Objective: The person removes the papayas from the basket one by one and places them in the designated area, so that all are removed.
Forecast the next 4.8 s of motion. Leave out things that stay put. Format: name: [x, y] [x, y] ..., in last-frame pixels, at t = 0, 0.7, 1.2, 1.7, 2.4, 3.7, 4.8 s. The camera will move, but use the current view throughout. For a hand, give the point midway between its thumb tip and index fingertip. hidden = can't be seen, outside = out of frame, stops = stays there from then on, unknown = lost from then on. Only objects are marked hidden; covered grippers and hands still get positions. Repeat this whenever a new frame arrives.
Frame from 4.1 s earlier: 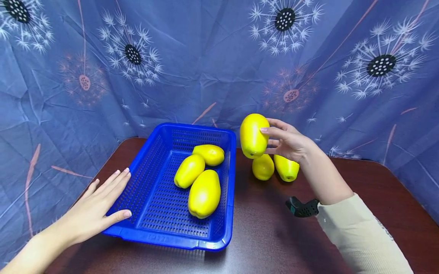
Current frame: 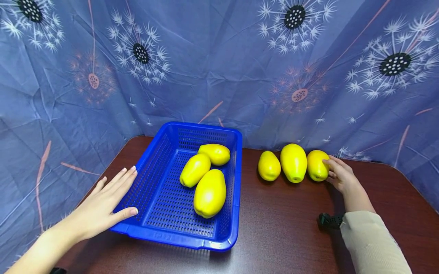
yellow papaya: [195, 170] [195, 170] [195, 170] [195, 170] [195, 170] [186, 175] [162, 192]

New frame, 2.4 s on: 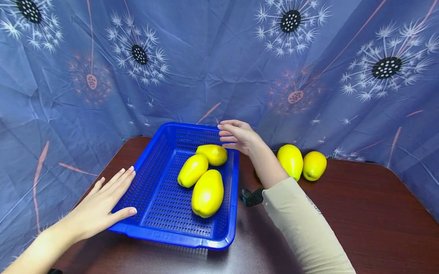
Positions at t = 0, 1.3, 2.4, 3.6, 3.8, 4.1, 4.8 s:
yellow papaya: [193, 170] [185, 175] [160, 191] [155, 188] [155, 183] [161, 171] [175, 154]
right hand: [224, 125] [195, 162] [161, 177] [157, 174] [159, 168] [165, 157] [182, 138]

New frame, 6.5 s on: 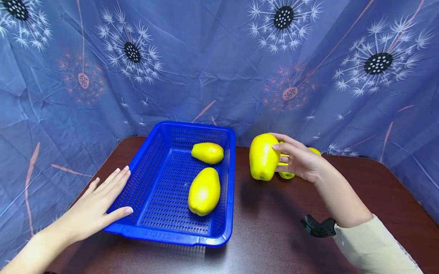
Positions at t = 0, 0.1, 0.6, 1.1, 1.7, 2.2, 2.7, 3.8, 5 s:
yellow papaya: [264, 157] [267, 161] [273, 178] [273, 193] [271, 197] [271, 198] [270, 198] [272, 198] [289, 201]
right hand: [274, 140] [277, 144] [283, 164] [280, 179] [277, 183] [279, 185] [280, 185] [282, 185] [290, 158]

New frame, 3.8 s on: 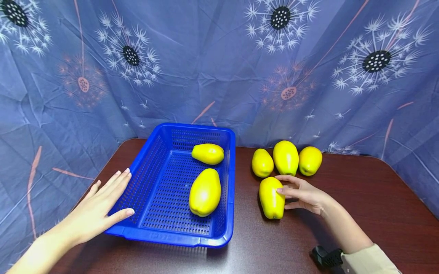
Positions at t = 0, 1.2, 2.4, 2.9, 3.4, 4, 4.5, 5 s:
yellow papaya: [272, 198] [289, 201] stops
yellow papaya: [209, 154] [209, 154] [209, 154] [209, 154] [209, 154] [204, 155] [198, 150] [192, 135]
right hand: [282, 184] [289, 157] [220, 127] [211, 131] [206, 143] [206, 150] [203, 143] [200, 129]

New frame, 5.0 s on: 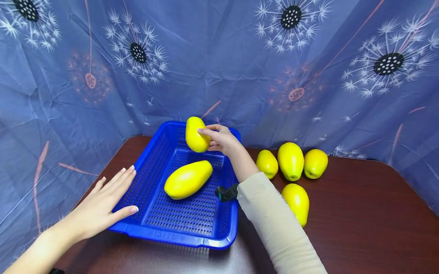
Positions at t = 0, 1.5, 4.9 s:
yellow papaya: [198, 135] [275, 124] [328, 204]
right hand: [206, 129] [290, 119] [343, 202]

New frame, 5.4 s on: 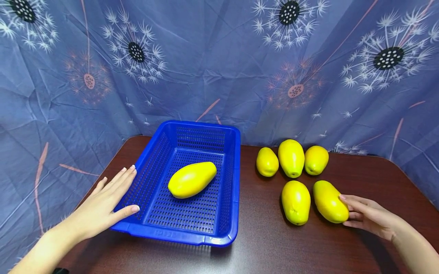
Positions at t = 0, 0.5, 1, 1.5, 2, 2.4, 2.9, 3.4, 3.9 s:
large yellow papaya: [192, 180] [192, 180] [192, 180] [192, 180] [192, 180] [192, 180] [192, 180] [189, 180] [182, 181]

